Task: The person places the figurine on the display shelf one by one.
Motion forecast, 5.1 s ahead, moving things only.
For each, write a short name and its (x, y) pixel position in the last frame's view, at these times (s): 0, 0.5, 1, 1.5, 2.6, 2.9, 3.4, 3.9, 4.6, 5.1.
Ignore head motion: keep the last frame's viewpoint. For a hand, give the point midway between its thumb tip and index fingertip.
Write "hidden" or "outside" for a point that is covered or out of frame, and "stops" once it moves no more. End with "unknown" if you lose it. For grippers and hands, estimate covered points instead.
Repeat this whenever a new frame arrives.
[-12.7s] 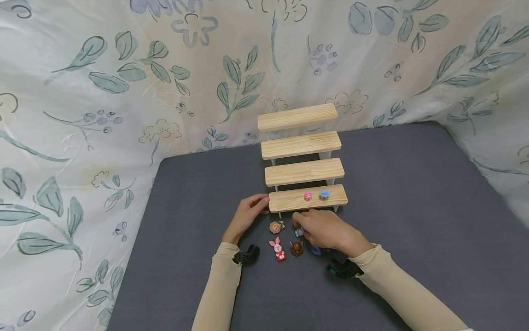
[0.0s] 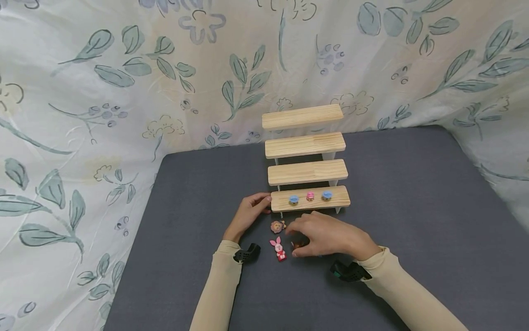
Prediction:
brown animal figurine: (297, 246) (297, 246) (297, 247) (302, 237) (299, 236) (296, 235) (297, 229) (298, 224) (307, 206) (312, 195)
right hand: (291, 246) (294, 250) (300, 250) (303, 244) (299, 245) (296, 243) (294, 237) (295, 230) (304, 212) (311, 196)

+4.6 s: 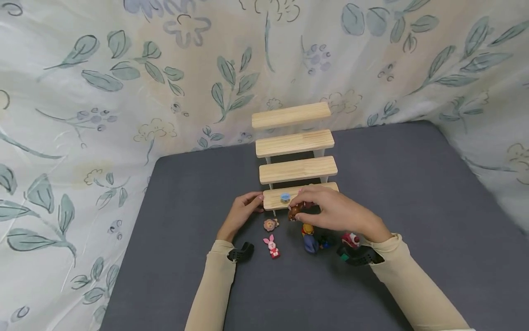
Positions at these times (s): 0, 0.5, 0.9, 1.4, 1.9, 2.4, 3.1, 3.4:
brown animal figurine: (296, 211) (301, 199) (305, 194) (306, 180) (312, 166) (320, 154) (320, 155) (320, 160)
right hand: (294, 216) (301, 200) (305, 193) (307, 180) (313, 164) (325, 151) stops

